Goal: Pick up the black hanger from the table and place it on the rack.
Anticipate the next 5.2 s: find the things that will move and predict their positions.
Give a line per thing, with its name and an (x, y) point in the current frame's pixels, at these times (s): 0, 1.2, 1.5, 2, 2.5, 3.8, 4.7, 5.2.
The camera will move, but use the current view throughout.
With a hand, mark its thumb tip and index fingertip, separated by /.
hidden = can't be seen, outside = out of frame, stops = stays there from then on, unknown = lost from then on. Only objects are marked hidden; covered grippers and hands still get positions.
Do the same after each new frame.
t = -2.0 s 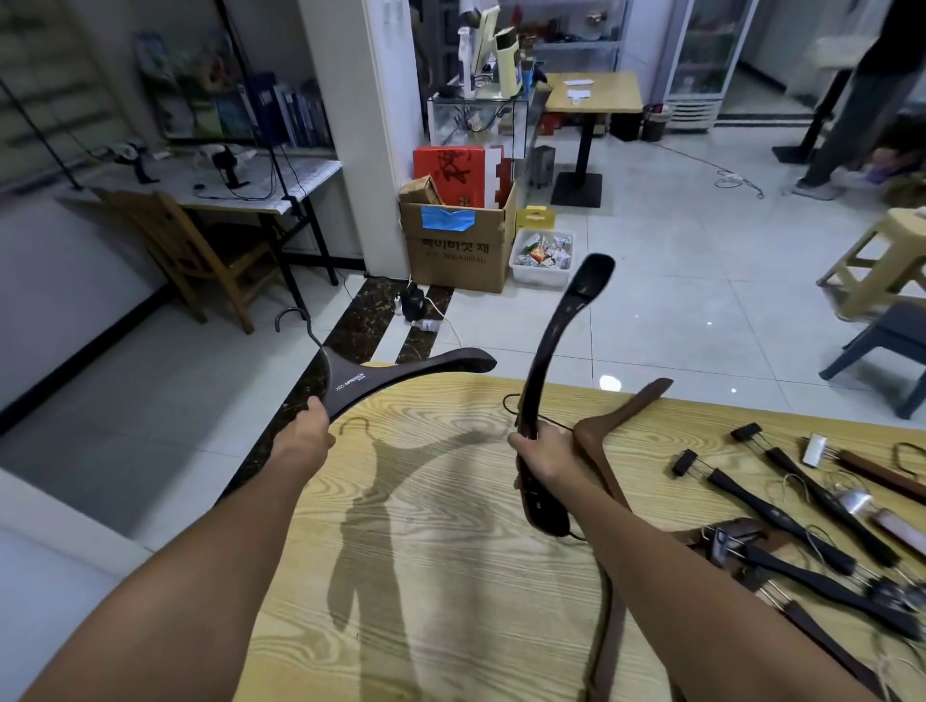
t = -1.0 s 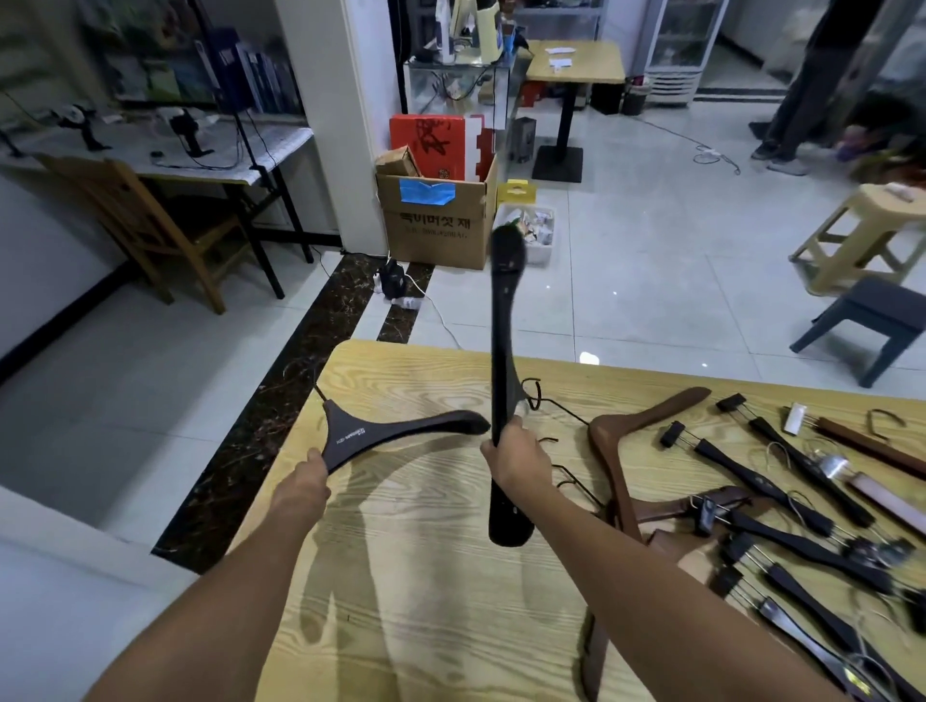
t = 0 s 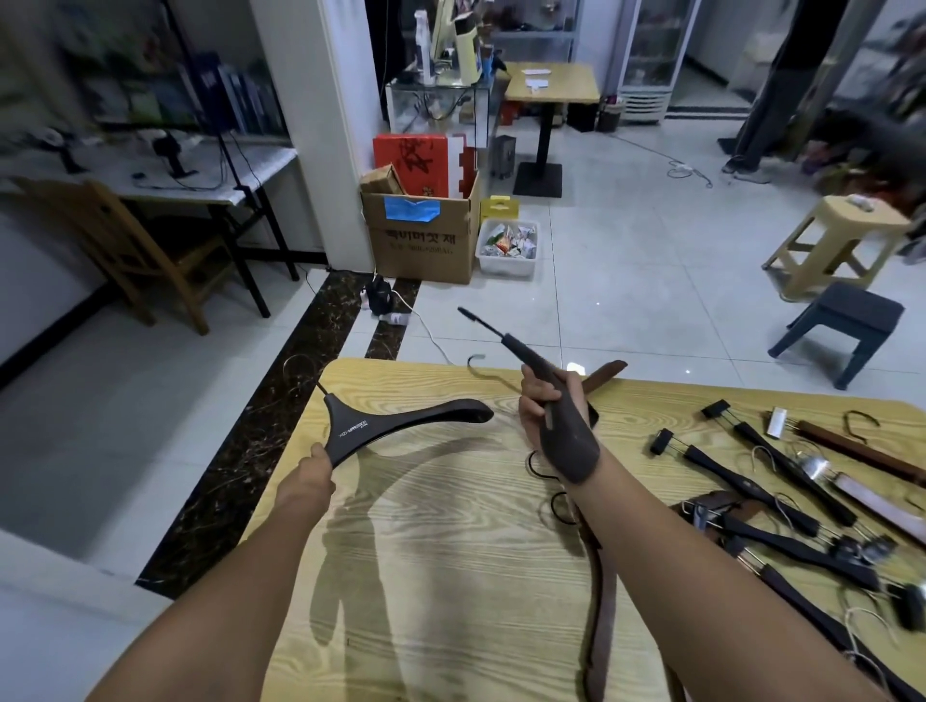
black wide-shoulder hanger: (349, 427) (236, 458) (200, 559) outside hidden hidden hidden hidden
black wide-shoulder hanger: (541, 371) (392, 265) (319, 315) hidden hidden hidden hidden hidden
left hand: (325, 482)/(315, 459) (196, 526)/(175, 515) (140, 675)/(110, 651) unknown
right hand: (539, 364)/(531, 370) (452, 319)/(458, 304) (401, 361)/(404, 338) outside unknown

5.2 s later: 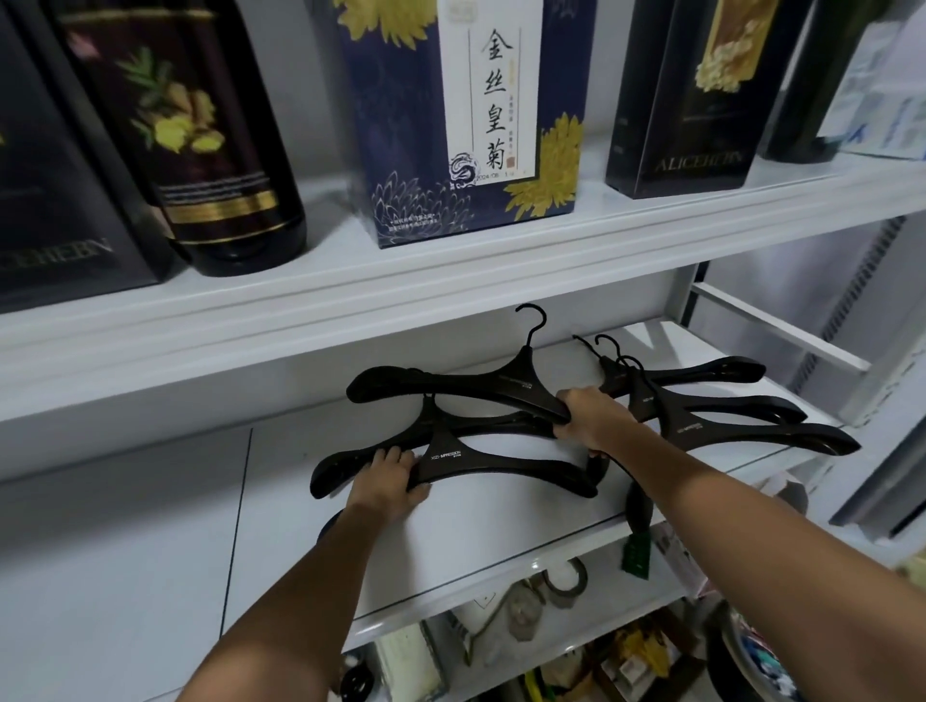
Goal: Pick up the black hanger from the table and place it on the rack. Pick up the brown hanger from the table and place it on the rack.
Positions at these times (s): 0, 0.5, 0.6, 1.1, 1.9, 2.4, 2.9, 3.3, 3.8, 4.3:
black wide-shoulder hanger: (517, 382) (458, 477) (455, 498) (453, 505) (455, 512) hidden hidden hidden hidden hidden
left hand: (428, 481)/(413, 455) (397, 546)/(400, 518) (394, 534)/(398, 508) (435, 545)/(407, 490) (463, 434)/(452, 395) (916, 365)/(891, 322) outside unknown
right hand: (556, 427)/(559, 416) (518, 503)/(509, 482) (515, 513)/(507, 495) (496, 518)/(504, 483) (539, 426)/(549, 398) outside unknown

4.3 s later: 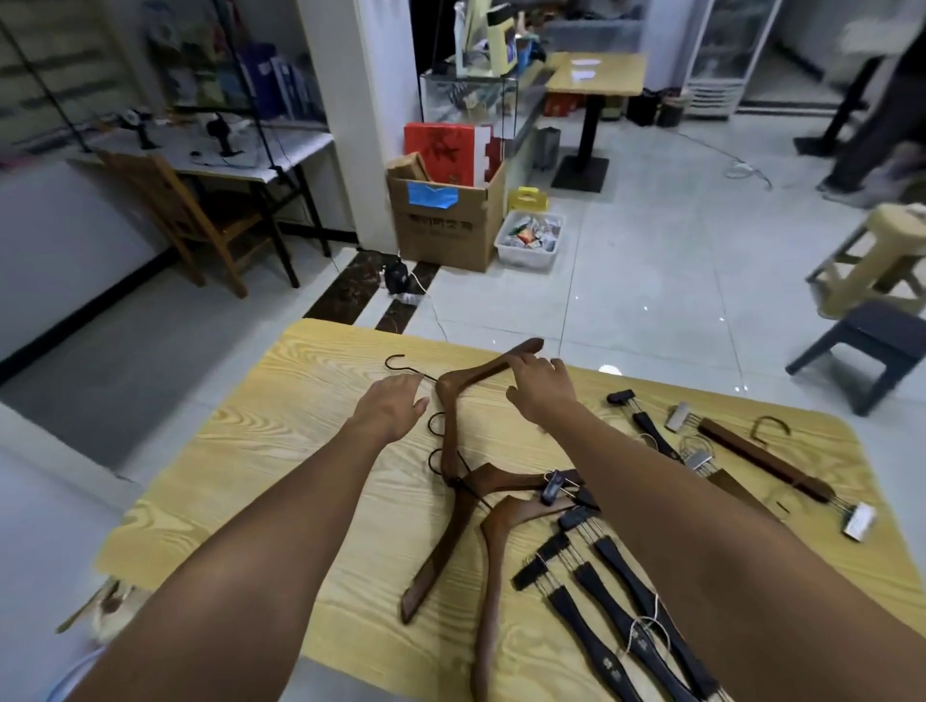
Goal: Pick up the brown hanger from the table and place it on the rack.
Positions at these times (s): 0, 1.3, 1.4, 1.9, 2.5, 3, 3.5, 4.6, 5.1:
brown notched wooden hanger: (485, 479) (478, 475) (478, 472) (474, 450) (492, 426) (513, 402) (526, 383) (560, 446) (551, 468)
brown notched wooden hanger: (503, 517) (503, 517) (503, 517) (503, 517) (503, 517) (503, 517) (503, 517) (508, 566) (486, 562)
left hand: (426, 395)/(418, 368) (428, 417)/(422, 395) (428, 411)/(421, 390) (428, 397)/(419, 376) (438, 381)/(430, 357) (436, 384)/(428, 361) (425, 390)/(417, 369) (523, 605)/(481, 592) (470, 634)/(447, 601)
right hand: (513, 387)/(508, 355) (518, 473)/(513, 455) (515, 469)/(509, 452) (500, 453)/(503, 432) (517, 430)/(528, 413) (537, 415)/(553, 402) (553, 400)/(567, 389) (585, 460)/(595, 441) (577, 481)/(588, 463)

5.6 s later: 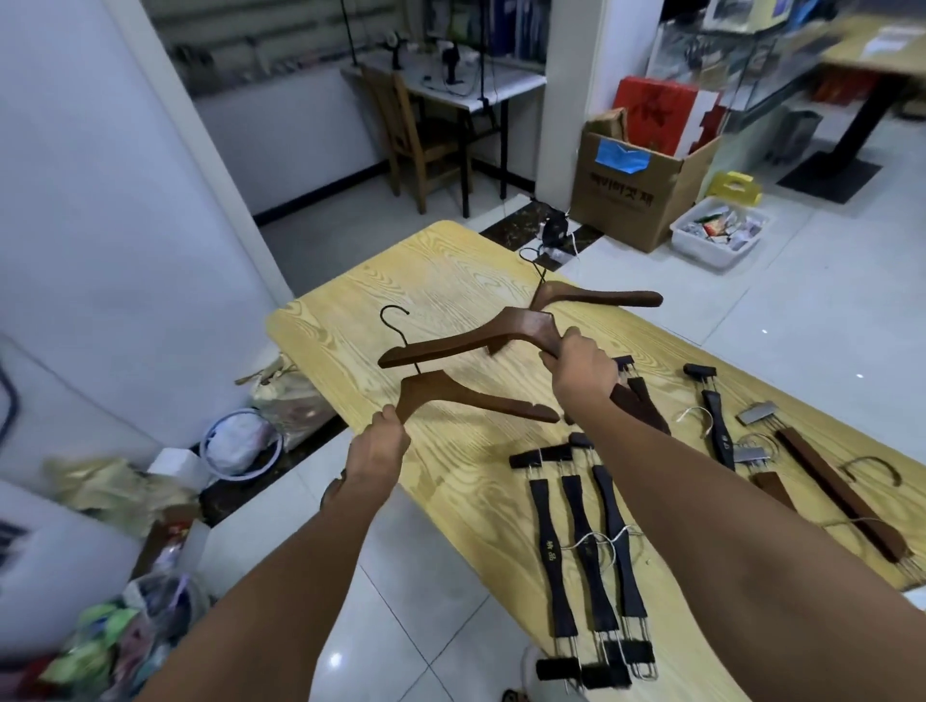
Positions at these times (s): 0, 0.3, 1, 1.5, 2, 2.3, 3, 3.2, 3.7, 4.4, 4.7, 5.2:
brown notched wooden hanger: (522, 324) (462, 327) (47, 473) outside hidden hidden hidden hidden hidden hidden hidden hidden
brown notched wooden hanger: (425, 388) (355, 389) outside outside hidden hidden hidden hidden hidden hidden hidden hidden
left hand: (384, 431)/(385, 422) (314, 441)/(307, 439) outside unknown
right hand: (548, 351)/(570, 346) (491, 354)/(514, 346) (119, 494)/(176, 461) outside unknown

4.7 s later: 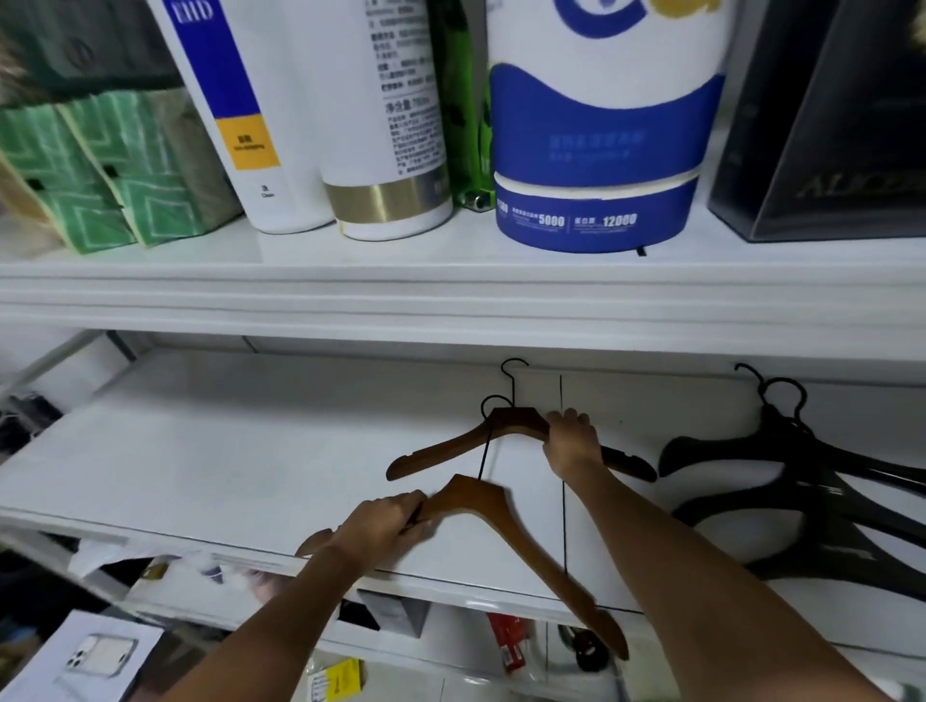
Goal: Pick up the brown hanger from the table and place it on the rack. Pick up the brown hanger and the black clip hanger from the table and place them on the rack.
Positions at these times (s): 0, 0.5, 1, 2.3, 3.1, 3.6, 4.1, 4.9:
brown notched wooden hanger: (475, 495) (507, 455) (515, 452) (508, 444) (598, 551) hidden hidden hidden
left hand: (434, 515)/(423, 508) (470, 474)/(460, 462) (488, 501)/(471, 452) (485, 451)/(465, 407) (745, 489)/(735, 414) unknown
right hand: (549, 446)/(557, 423) (569, 453)/(571, 432) (563, 498)/(573, 456) (560, 458)/(582, 422) (848, 564)/(903, 521) unknown

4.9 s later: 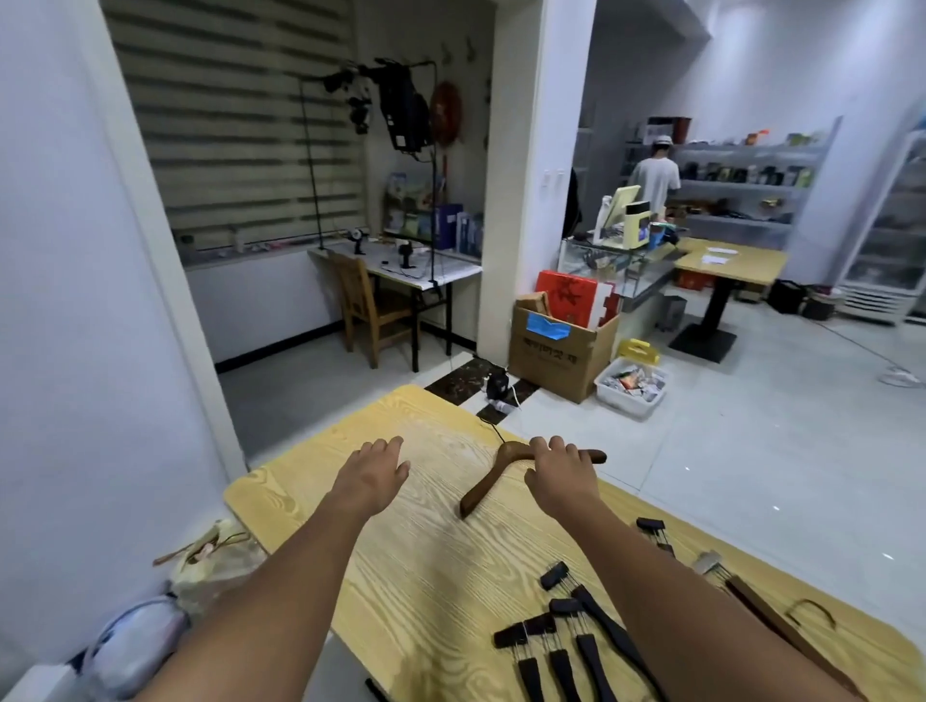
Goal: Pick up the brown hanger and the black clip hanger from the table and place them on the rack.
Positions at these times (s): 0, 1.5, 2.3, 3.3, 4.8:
brown rounded wooden hanger: (509, 452) (512, 444) (511, 438) (496, 444) (120, 468)
black clip hanger: (532, 686) (532, 686) (532, 686) outside (465, 500)
left hand: (406, 455)/(398, 433) (497, 489)/(484, 473) (480, 474)/(466, 474) (464, 494)/(446, 500) (35, 609)/(2, 627)
right hand: (533, 466)/(537, 445) (583, 499)/(584, 484) (606, 560)/(605, 542) outside (468, 496)/(487, 474)

